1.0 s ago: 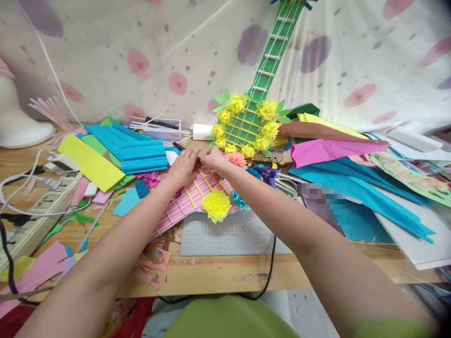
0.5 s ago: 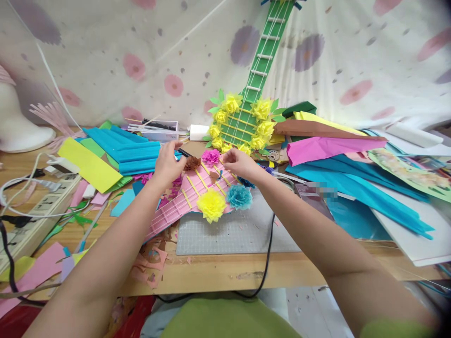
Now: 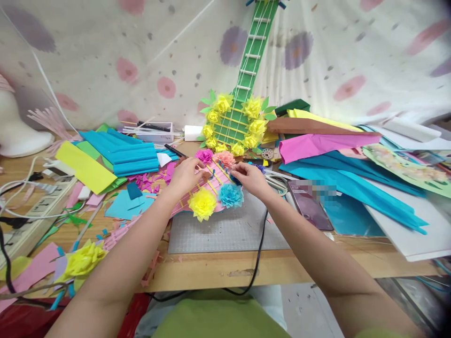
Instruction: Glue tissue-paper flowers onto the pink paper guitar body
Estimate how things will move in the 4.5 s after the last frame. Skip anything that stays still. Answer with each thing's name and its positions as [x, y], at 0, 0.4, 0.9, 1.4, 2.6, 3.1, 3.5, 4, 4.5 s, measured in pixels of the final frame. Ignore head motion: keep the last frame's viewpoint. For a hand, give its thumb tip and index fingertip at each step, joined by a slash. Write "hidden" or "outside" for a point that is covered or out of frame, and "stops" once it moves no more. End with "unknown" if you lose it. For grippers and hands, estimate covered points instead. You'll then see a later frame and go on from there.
blue hot glue gun: [256, 170] [256, 170] [256, 172] [269, 157] [223, 168] [221, 166] [256, 149] [257, 171] [254, 169]
small brown paper petal: hidden hidden hidden [199, 175] [196, 174] [196, 175] [190, 173] [184, 172] [183, 169]
left hand: [204, 170]/[204, 169] [202, 175]/[208, 170] [199, 172]/[203, 165] [202, 176]/[196, 169] [200, 175]/[186, 171] [200, 175]/[186, 171] [194, 174]/[181, 169] [189, 172]/[177, 169] [186, 169]/[173, 169]
right hand: [231, 173]/[232, 176] [250, 185]/[257, 191] [253, 180]/[258, 174] [261, 161]/[262, 164] [219, 176]/[222, 175] [217, 175]/[223, 177] [246, 154]/[246, 158] [249, 175]/[255, 174] [237, 188]/[245, 189]

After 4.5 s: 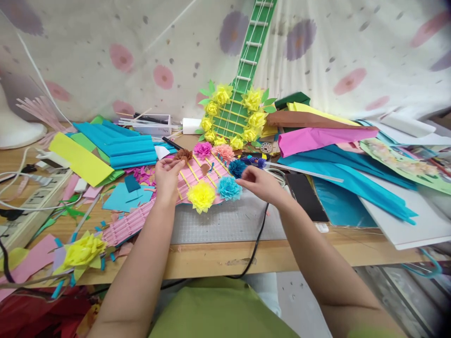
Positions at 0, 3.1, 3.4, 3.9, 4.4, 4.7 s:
small brown paper petal: [182, 161] [189, 154] hidden hidden hidden hidden
small brown paper petal: hidden hidden hidden [205, 169] [191, 166] [190, 167]
left hand: [185, 161]/[171, 161] [185, 155]/[178, 140] [190, 158]/[185, 145] [204, 173]/[197, 163] [197, 169]/[197, 169] [194, 171]/[195, 170]
right hand: [235, 180]/[243, 181] [190, 151]/[192, 146] [217, 155]/[215, 152] [251, 188]/[263, 192] [250, 172]/[255, 171] [253, 165]/[257, 167]

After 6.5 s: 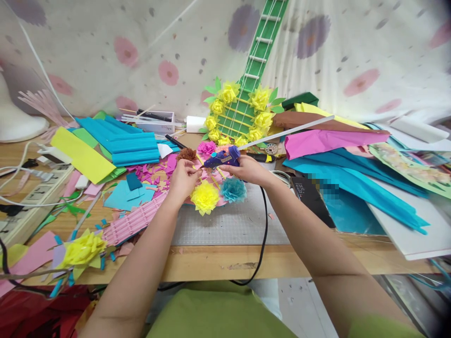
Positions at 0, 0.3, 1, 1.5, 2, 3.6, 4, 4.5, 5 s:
blue hot glue gun: [225, 159] [232, 153] [261, 164] [260, 169] [260, 163] stops
small brown paper petal: [197, 168] [196, 168] [179, 163] [169, 164] [188, 155] [187, 150] hidden hidden hidden
left hand: [203, 171]/[194, 167] [202, 171]/[194, 167] [186, 164]/[182, 164] [177, 165]/[170, 166] [191, 155]/[184, 157] [191, 157]/[187, 141] [191, 157]/[187, 142] [191, 159]/[188, 143] [191, 162]/[190, 142]
right hand: [219, 168]/[226, 171] [226, 160]/[234, 168] [254, 167]/[260, 173] [259, 186]/[270, 187] [201, 162]/[205, 161] unknown

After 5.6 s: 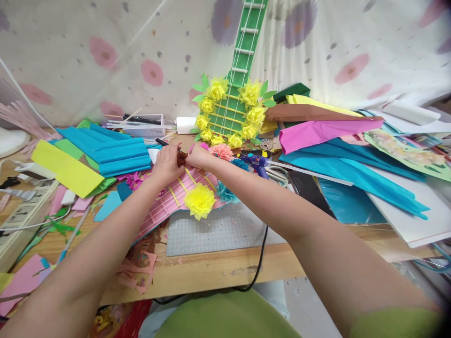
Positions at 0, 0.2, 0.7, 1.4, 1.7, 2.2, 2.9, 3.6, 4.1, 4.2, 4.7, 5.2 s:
blue hot glue gun: [256, 163] [256, 163] [256, 163] [256, 163] [256, 163] [256, 163] [258, 160] [256, 136] [216, 147] [212, 146] [212, 144] [207, 145]
small brown paper petal: hidden hidden hidden [203, 169] [201, 170] [194, 169] [186, 170] [185, 167] [190, 167] [190, 166] hidden hidden
left hand: [183, 167]/[185, 144] [181, 167]/[183, 144] [164, 157]/[165, 146] [203, 168]/[198, 166] [205, 174]/[197, 173] [198, 171]/[197, 171] [193, 171]/[191, 171] [192, 169]/[191, 167] [188, 159]/[190, 157] [188, 159]/[192, 156] [190, 156]/[188, 156] [205, 168]/[199, 169]
right hand: [190, 167]/[189, 166] [188, 164]/[188, 167] [201, 155]/[200, 147] [237, 170]/[242, 173] [245, 178]/[252, 181] [265, 176]/[272, 176] [253, 166]/[258, 170] [242, 142]/[243, 146] [191, 159]/[203, 153] [188, 158]/[200, 154] [196, 165]/[207, 151] [202, 166]/[206, 154]

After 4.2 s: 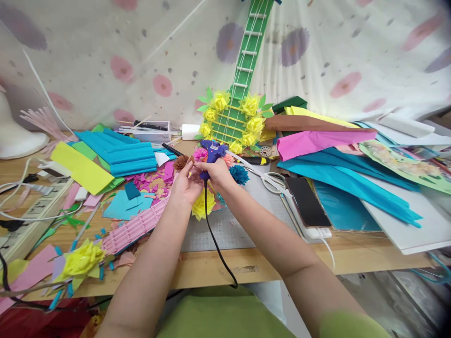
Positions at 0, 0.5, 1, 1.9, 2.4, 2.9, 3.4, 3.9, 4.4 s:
blue hot glue gun: [214, 151] [213, 149] [209, 150] [215, 162] [214, 161] [215, 160] [212, 163] [264, 147] [252, 167]
small brown paper petal: [193, 169] hidden hidden [190, 169] [189, 169] [189, 168] [186, 170] [174, 168] [169, 173]
left hand: [192, 163]/[195, 159] [194, 159]/[192, 160] [207, 170]/[201, 172] [190, 168]/[188, 171] [190, 169]/[188, 172] [189, 169]/[188, 171] [188, 169]/[186, 171] [179, 167]/[176, 169] [173, 172]/[169, 172]
right hand: [191, 161]/[203, 158] [199, 168]/[209, 156] [204, 169]/[208, 158] [209, 172]/[210, 169] [208, 171]/[209, 169] [209, 169]/[211, 167] [206, 173]/[207, 169] [253, 152]/[255, 154] [247, 170]/[250, 171]

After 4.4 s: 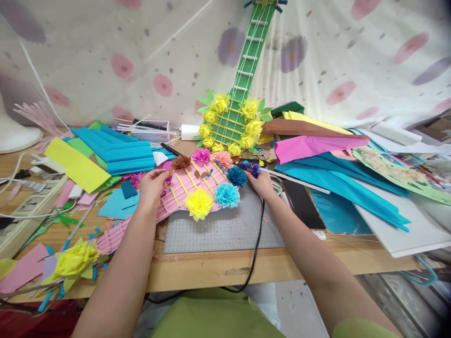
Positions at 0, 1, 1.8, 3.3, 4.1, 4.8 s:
pink paper guitar: [180, 191] [180, 191] [180, 191] [177, 190] [184, 201] [185, 199]
small brown paper petal: [168, 173] [176, 167] [169, 163] hidden hidden hidden
left hand: [172, 172]/[168, 172] [177, 166]/[174, 168] [175, 163]/[170, 162] [159, 180]/[154, 175] [165, 187]/[163, 174] [176, 178]/[177, 165]
right hand: [245, 172]/[248, 173] [177, 168]/[181, 168] [198, 165]/[201, 165] [204, 174]/[208, 168] [202, 168]/[205, 161] [186, 185]/[186, 184]

